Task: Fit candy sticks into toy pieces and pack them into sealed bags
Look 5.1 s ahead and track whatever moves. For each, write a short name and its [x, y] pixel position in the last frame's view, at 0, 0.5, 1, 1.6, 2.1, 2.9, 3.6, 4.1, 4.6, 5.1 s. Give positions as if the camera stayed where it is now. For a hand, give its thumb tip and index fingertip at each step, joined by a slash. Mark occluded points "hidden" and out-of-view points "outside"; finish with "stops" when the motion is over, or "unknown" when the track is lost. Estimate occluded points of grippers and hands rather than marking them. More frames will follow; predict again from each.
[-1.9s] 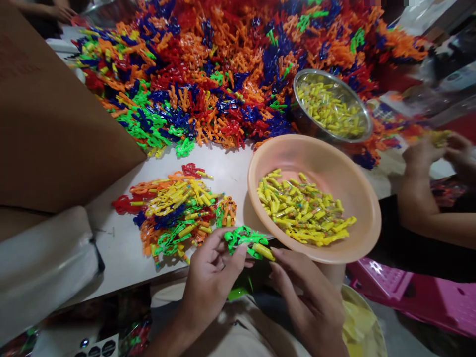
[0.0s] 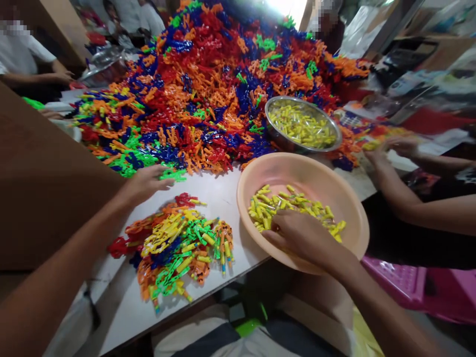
green plastic toy piece: hidden [213, 248] [233, 254] [231, 264] [206, 270] [194, 237] hidden hidden hidden hidden
yellow candy stick: hidden hidden [257, 263] [255, 267] [228, 272] hidden hidden hidden hidden hidden
green plastic toy piece: hidden hidden hidden hidden hidden hidden [146, 195] [201, 247] [231, 266] [234, 265]
yellow candy stick: hidden hidden hidden hidden hidden hidden hidden [240, 269] [244, 259] [254, 261]
right hand: [270, 230]/[279, 237] [271, 229]/[274, 234] [269, 276]/[262, 272] [265, 275]/[256, 266] [239, 276]/[234, 274] [278, 230]/[274, 231] unknown

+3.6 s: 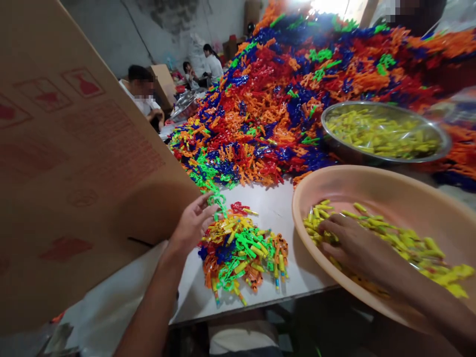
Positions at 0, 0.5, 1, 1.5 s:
green plastic toy piece: [216, 200] [263, 252] [293, 278] [297, 278]
yellow candy stick: hidden [304, 283] [305, 276] [315, 282]
left hand: [219, 203]/[216, 199] [268, 250]/[265, 242] [300, 282]/[309, 261] [308, 285]/[313, 271]

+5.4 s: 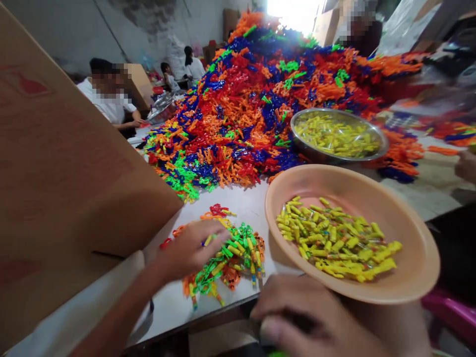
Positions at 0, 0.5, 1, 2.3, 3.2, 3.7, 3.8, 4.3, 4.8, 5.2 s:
green plastic toy piece: hidden [197, 197] [205, 190] [254, 277] [229, 241] hidden hidden hidden hidden hidden
yellow candy stick: hidden hidden [311, 230] [279, 289] [242, 252] hidden hidden hidden hidden hidden
yellow plastic toy piece: hidden hidden hidden [207, 202] [198, 201] [198, 198] [197, 196] [213, 223] [261, 260] [261, 270]
yellow candy stick: hidden hidden hidden hidden hidden hidden hidden hidden [296, 273] [281, 269]
left hand: [223, 235]/[227, 246] [193, 202]/[196, 197] [207, 195]/[204, 197] [261, 282]/[259, 263] [198, 198]/[198, 199] [200, 201]/[199, 193] [200, 200]/[197, 193] [221, 225]/[216, 222] [263, 260]/[260, 253] [260, 274]/[265, 263]
right hand: [269, 281]/[262, 294] [288, 232]/[288, 238] [307, 236]/[305, 234] [286, 303]/[275, 288] [244, 259]/[245, 264] [312, 239]/[305, 239] [307, 237]/[298, 242] [296, 239]/[291, 238] [282, 272]/[276, 268] [277, 272]/[268, 266]

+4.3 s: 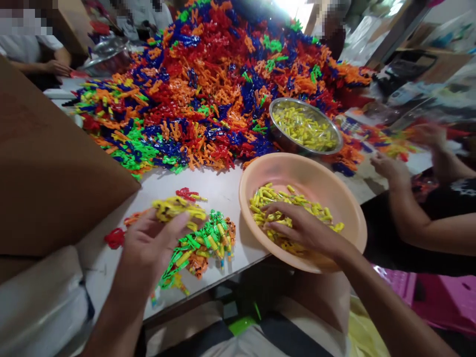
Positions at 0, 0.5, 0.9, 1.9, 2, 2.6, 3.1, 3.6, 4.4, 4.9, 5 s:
yellow plastic toy piece: [178, 209] [232, 246] [231, 256] [231, 254] [228, 253] [183, 263] [218, 227] stops
yellow candy stick: hidden [265, 255] [251, 252] [260, 256] [257, 256] [203, 284] [220, 245] hidden hidden hidden hidden
green plastic toy piece: hidden hidden hidden hidden hidden hidden hidden hidden [188, 188] [242, 256] [245, 257]
left hand: [190, 211]/[183, 208] [236, 248]/[232, 240] [232, 263]/[238, 250] [230, 249]/[232, 236] [230, 250]/[230, 238] [174, 254]/[176, 249] [130, 236]/[136, 223] [176, 166]/[174, 165] [197, 192]/[189, 188] [247, 266]/[250, 247] [247, 267]/[252, 248]
right hand: [267, 223]/[263, 222] [254, 258]/[249, 254] [249, 258]/[241, 252] [246, 255]/[247, 256] [246, 254]/[247, 257] [216, 293]/[207, 296] [223, 259]/[223, 272] [237, 271]/[232, 279] [279, 222]/[272, 226] [273, 267]/[269, 253] [275, 267]/[270, 255]

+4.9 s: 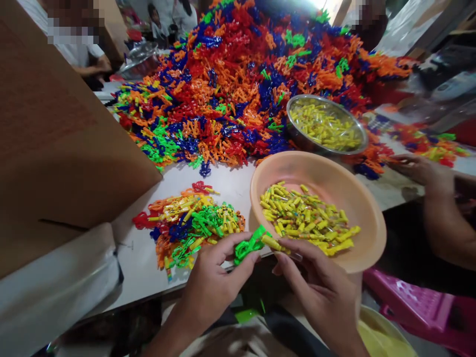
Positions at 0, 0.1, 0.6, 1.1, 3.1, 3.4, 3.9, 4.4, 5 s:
green plastic toy piece: [249, 245] [252, 246] [252, 248] [251, 260] hidden hidden hidden hidden hidden
yellow candy stick: [272, 243] [272, 245] [271, 245] [271, 253] hidden hidden hidden hidden hidden
dark blue plastic toy piece: [205, 170] [205, 170] [205, 170] [205, 170] [197, 159] [244, 207] [261, 246] [260, 260] [225, 223]
yellow candy stick: hidden hidden hidden hidden [317, 227] [312, 248] [284, 248] [281, 258] [238, 233]
left hand: [253, 254]/[257, 238] [254, 255]/[259, 239] [252, 257]/[259, 243] [257, 267]/[261, 252] [214, 168]/[203, 165] [247, 211]/[246, 207] [264, 251]/[277, 241] [256, 266]/[272, 259] [188, 181]/[191, 186]
right hand: [278, 257]/[275, 243] [280, 258]/[276, 245] [275, 252]/[270, 243] [274, 255]/[266, 249] [323, 233]/[308, 226] [316, 252]/[306, 248] [289, 261]/[281, 244] [282, 261]/[276, 253] [249, 245]/[244, 241]

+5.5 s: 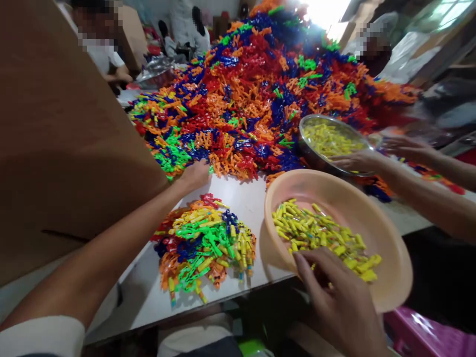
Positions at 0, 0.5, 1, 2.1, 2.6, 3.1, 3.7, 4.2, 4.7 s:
green plastic toy piece: [210, 170] [206, 172] [218, 236] [231, 259] [230, 265] [212, 244] [214, 235] hidden hidden
yellow candy stick: hidden hidden [283, 269] [253, 282] [251, 277] [232, 263] hidden hidden hidden
left hand: [212, 177]/[211, 173] [212, 175]/[208, 175] [224, 229]/[220, 220] [239, 262]/[236, 241] [241, 269]/[231, 254] [222, 248]/[212, 231] [187, 209]/[186, 205] [230, 175]/[229, 168] [226, 169]/[223, 174]
right hand: [295, 258]/[292, 263] [287, 239]/[284, 244] [289, 279]/[282, 269] [265, 299]/[256, 286] [256, 292]/[248, 282] [275, 284]/[270, 277] [313, 255]/[298, 253] [311, 250]/[303, 256] [351, 261]/[338, 255]

